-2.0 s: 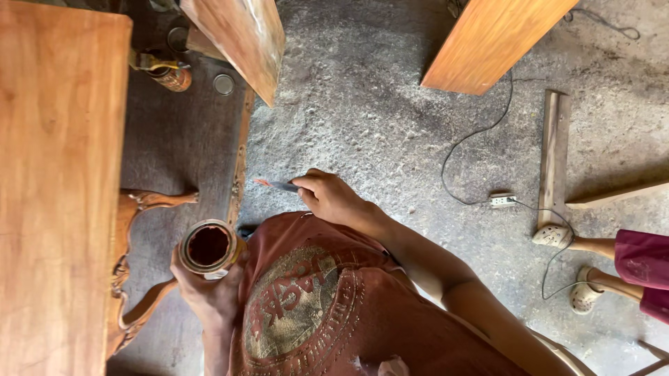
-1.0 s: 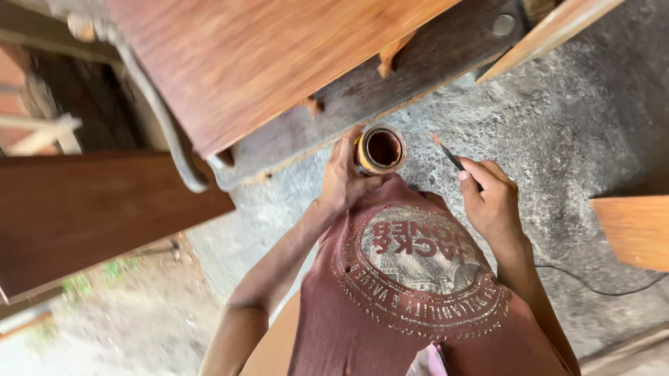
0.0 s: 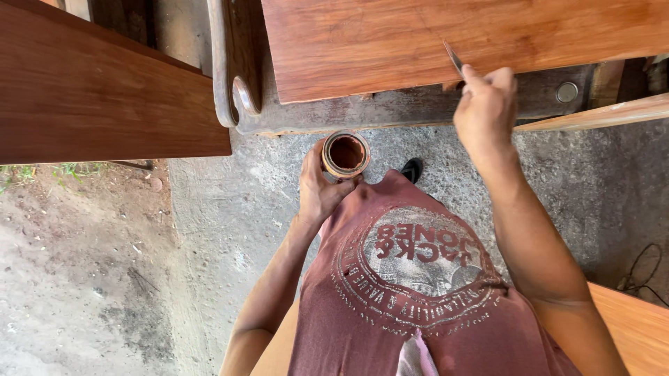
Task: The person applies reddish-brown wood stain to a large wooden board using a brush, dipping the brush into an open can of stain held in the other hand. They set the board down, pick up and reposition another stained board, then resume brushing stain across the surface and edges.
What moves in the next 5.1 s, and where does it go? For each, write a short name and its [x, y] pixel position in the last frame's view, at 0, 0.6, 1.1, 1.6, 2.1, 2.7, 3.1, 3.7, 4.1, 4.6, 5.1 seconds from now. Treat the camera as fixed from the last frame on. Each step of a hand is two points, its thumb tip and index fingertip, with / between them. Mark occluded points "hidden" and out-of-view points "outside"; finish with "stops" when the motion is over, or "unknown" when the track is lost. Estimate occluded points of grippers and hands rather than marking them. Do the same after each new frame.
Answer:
open yellow can of wood stain: [345, 156] [378, 156] [437, 151] [558, 91] hidden hidden hidden hidden hidden hidden hidden
dark-handled applicator blade: [455, 61] [402, 126] [445, 121] hidden hidden [646, 79] outside outside outside outside outside
left hand: [360, 179]/[330, 138] [381, 182]/[366, 132] [427, 176]/[434, 122] [548, 98]/[532, 60] [579, 36]/outside outside outside outside outside outside outside
right hand: [462, 88]/[457, 72] [400, 156]/[412, 128] [423, 171]/[459, 130] [542, 79]/[590, 63] [537, 36]/[549, 20] [644, 95]/[644, 85] outside outside outside outside outside

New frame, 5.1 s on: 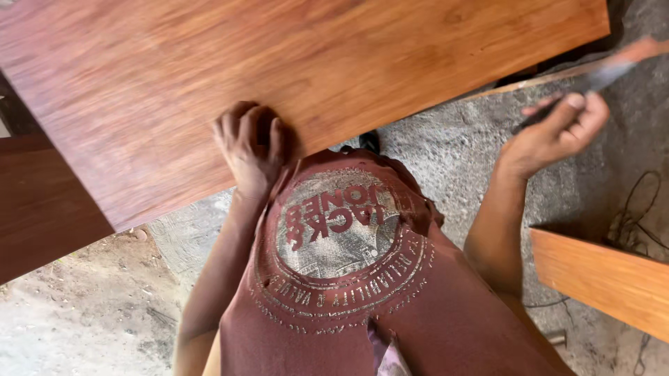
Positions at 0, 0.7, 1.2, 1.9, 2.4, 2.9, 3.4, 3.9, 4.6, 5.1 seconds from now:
dark-handled applicator blade: [596, 80] hidden hidden hidden hidden hidden hidden hidden [453, 83] [453, 83]
wide stained wooden board: [282, 73] [282, 73] [282, 73] [276, 116] [285, 102] [601, 282] outside outside outside outside
left hand: [275, 122]/[265, 109] [315, 149]/[281, 113] [212, 163]/[188, 153] [42, 170]/[67, 195] unknown
right hand: [583, 92]/[580, 88] [408, 47]/[416, 33] [427, 80]/[421, 69] [404, 147]/[421, 121] [489, 221]/[483, 181] [485, 272]/[488, 233] [541, 343]/[555, 311] outside outside outside

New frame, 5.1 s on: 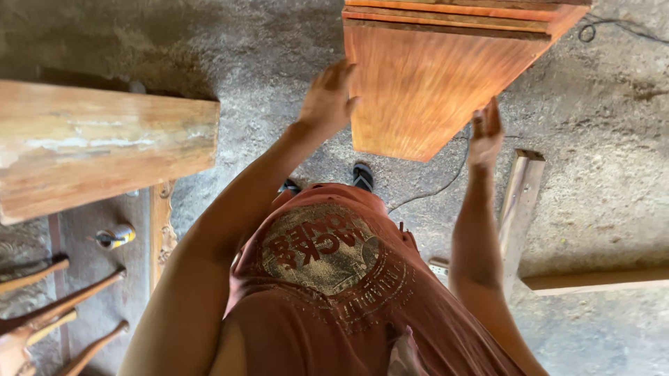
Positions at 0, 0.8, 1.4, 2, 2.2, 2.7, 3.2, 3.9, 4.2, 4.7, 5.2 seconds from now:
reddish streaked wooden board: outside outside outside outside outside outside outside outside outside [128, 369] [103, 372]
left hand: [358, 98]/[355, 62] [223, 204]/[223, 201] [176, 344]/[178, 337] outside outside outside outside outside outside outside outside
right hand: [479, 97]/[500, 78] [239, 181]/[224, 168] [174, 313]/[162, 314] outside outside outside outside outside outside outside outside

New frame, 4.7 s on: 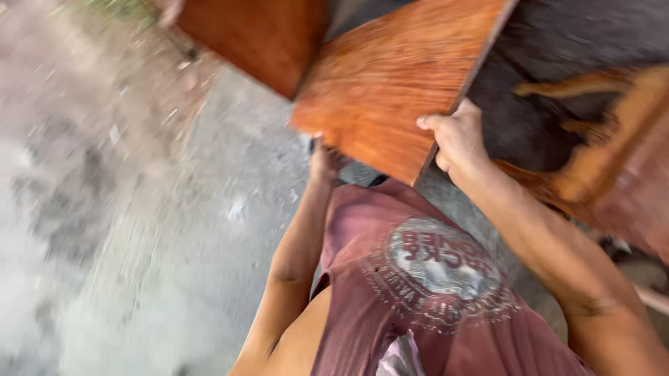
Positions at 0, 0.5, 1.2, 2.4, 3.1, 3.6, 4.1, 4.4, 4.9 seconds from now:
open yellow can of wood stain: hidden hidden hidden hidden hidden [539, 298] [650, 296] [650, 200] [598, 179]
dark-handled applicator blade: hidden hidden hidden hidden hidden [568, 298] [628, 251] outside outside
reddish streaked wooden board: [402, 89] [472, 157] [578, 195] [576, 151] stops
left hand: [316, 125]/[338, 132] [340, 162]/[348, 154] [550, 226]/[549, 209] [637, 278]/[653, 231] [636, 279]/[660, 236] [643, 281]/[665, 242] [478, 44]/[425, 29] [568, 162]/[582, 118] [617, 215]/[653, 170]
right hand: [423, 121]/[428, 98] [642, 260]/[636, 232] [659, 337]/[650, 327] [591, 220]/[600, 217] [562, 219]/[571, 208] [573, 304]/[583, 299] outside outside outside

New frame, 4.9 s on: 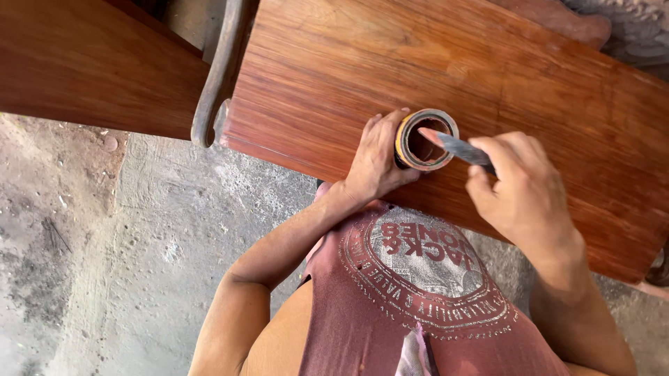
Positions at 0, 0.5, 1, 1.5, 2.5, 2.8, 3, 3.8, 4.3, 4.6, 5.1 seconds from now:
open yellow can of wood stain: [424, 140] [438, 154] [418, 119] [421, 116] [420, 113] [421, 111] [422, 111] [398, 131] [313, 122] stops
dark-handled applicator blade: [458, 148] [469, 159] [554, 86] [540, 34] [524, 29] [537, 37] [558, 34] [493, 73] [416, 41] [417, 86] [405, 100]
left hand: [418, 172]/[407, 109] [431, 177]/[432, 120] [422, 148]/[398, 91] [429, 143]/[403, 87] [428, 142]/[402, 83] [429, 142]/[401, 81] [430, 141]/[403, 82] [394, 158]/[377, 98] [339, 144]/[292, 99] stops
right hand: [469, 167]/[472, 136] [470, 175]/[469, 152] [564, 109]/[563, 102] [552, 58]/[548, 42] [538, 52]/[538, 35] [544, 60]/[544, 44] [560, 60]/[564, 41] [505, 90]/[500, 83] [432, 60]/[424, 47] [439, 105]/[429, 93] [424, 125]/[413, 106]

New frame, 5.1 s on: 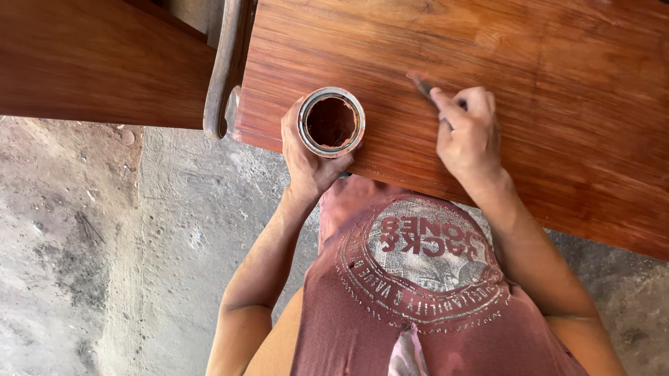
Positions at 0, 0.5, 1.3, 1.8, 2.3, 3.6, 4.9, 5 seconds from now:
open yellow can of wood stain: [331, 123] [333, 122] [397, 142] [392, 148] [331, 134] [342, 132] stops
dark-handled applicator blade: [426, 90] [432, 93] [456, 158] [445, 150] [373, 45] [341, 52] [367, 26] [364, 32]
left hand: [354, 142]/[305, 99] [355, 140]/[309, 98] [396, 164]/[379, 113] [396, 166]/[368, 120] [356, 155]/[299, 114] [360, 154]/[306, 112] stops
right hand: [447, 115]/[436, 96] [451, 117]/[442, 101] [496, 172]/[477, 153] [488, 158]/[482, 152] [404, 60]/[389, 44] [372, 62]/[358, 49] [383, 43]/[368, 33] [391, 45]/[376, 34]

